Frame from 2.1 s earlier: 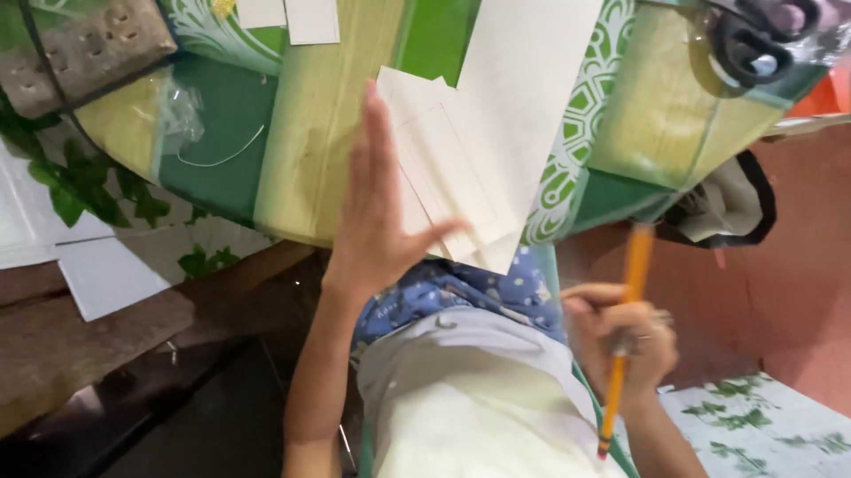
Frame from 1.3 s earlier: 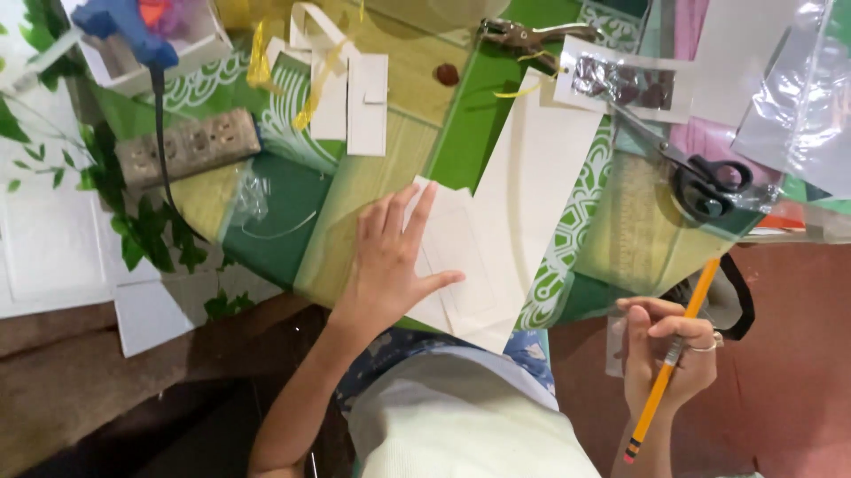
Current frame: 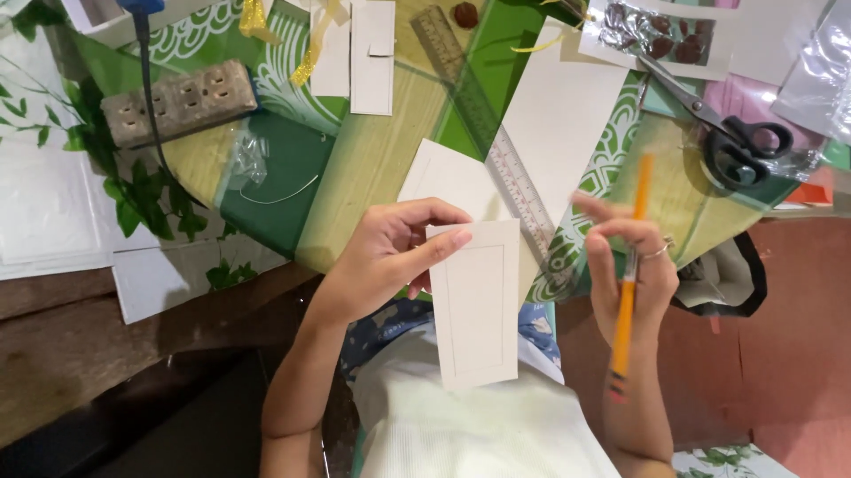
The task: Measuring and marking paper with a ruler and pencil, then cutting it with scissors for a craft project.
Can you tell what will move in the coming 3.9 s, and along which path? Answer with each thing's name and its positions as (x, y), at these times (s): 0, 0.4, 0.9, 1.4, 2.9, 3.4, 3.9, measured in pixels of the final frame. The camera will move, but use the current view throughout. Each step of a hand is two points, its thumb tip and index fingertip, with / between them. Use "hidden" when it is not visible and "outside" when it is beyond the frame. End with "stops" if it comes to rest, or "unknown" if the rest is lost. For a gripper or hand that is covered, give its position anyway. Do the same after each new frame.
small white card with penciled rectangle: (475, 304) (476, 233) (478, 204) (464, 195) (510, 294) (465, 214) (467, 221)
yellow pencil: (630, 272) (600, 348) (604, 347) (567, 328) (671, 303) (588, 314) (675, 266)
left hand: (460, 244)/(471, 237) (450, 175)/(460, 158) (449, 191)/(485, 181) (430, 172)/(516, 156) (474, 327)/(477, 323) (464, 231)/(462, 203) (461, 248)/(450, 187)
right hand: (587, 236)/(598, 238) (558, 294)/(529, 275) (538, 282)/(515, 279) (502, 314)/(525, 269) (606, 273)/(621, 282) (536, 285)/(537, 285) (661, 219)/(642, 227)

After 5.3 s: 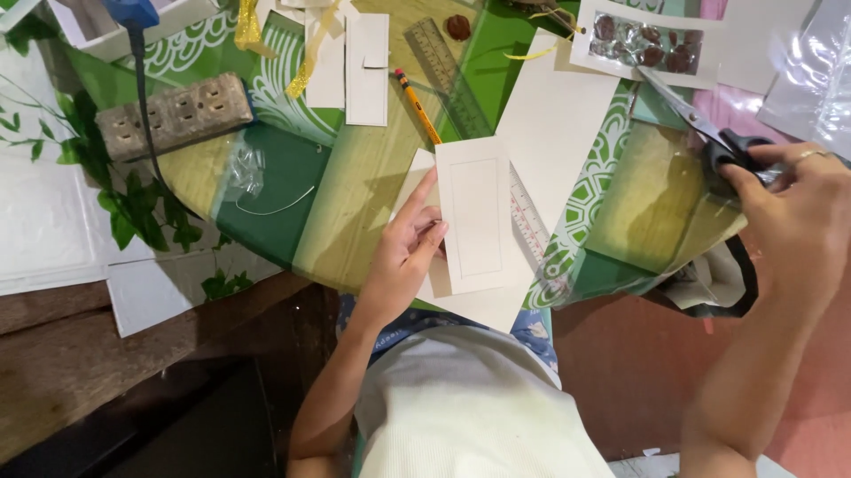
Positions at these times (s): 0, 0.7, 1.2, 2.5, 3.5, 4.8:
small white card with penciled rectangle: (475, 215) (462, 253) (529, 309) (457, 201) (475, 213) (451, 206)
black-handled scissors: (711, 133) (720, 271) (658, 337) (577, 293) (534, 334) (521, 347)
left hand: (446, 232)/(438, 171) (445, 270)/(449, 222) (502, 332)/(503, 305) (436, 237)/(442, 233) (466, 260)/(473, 240) (424, 222)/(435, 221)
right hand: (731, 174)/(756, 153) (640, 355)/(622, 290) (564, 335)/(555, 291) (552, 350)/(528, 291) (526, 375)/(508, 330) (536, 398)/(516, 379)

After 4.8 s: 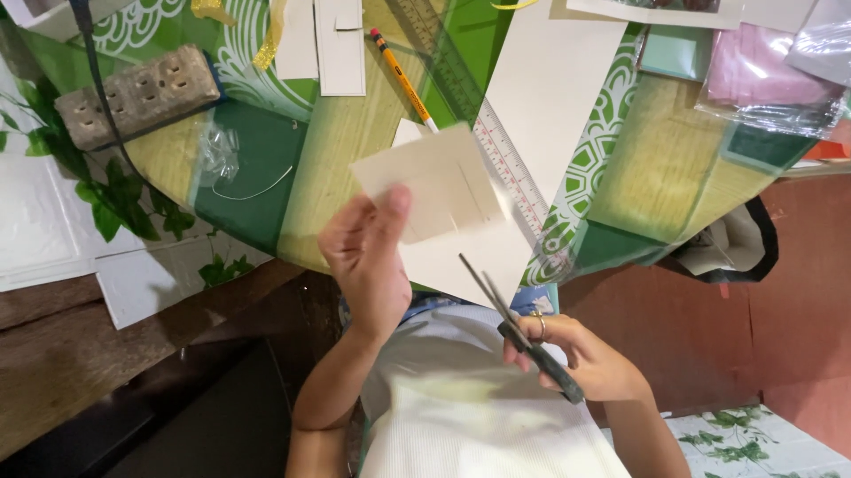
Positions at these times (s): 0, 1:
small white card with penciled rectangle: (428, 183) (482, 194)
black-handled scissors: (516, 332) (529, 319)
left hand: (398, 202)/(412, 201) (475, 203)/(467, 191)
right hand: (535, 384)/(513, 363) (542, 362)/(536, 359)

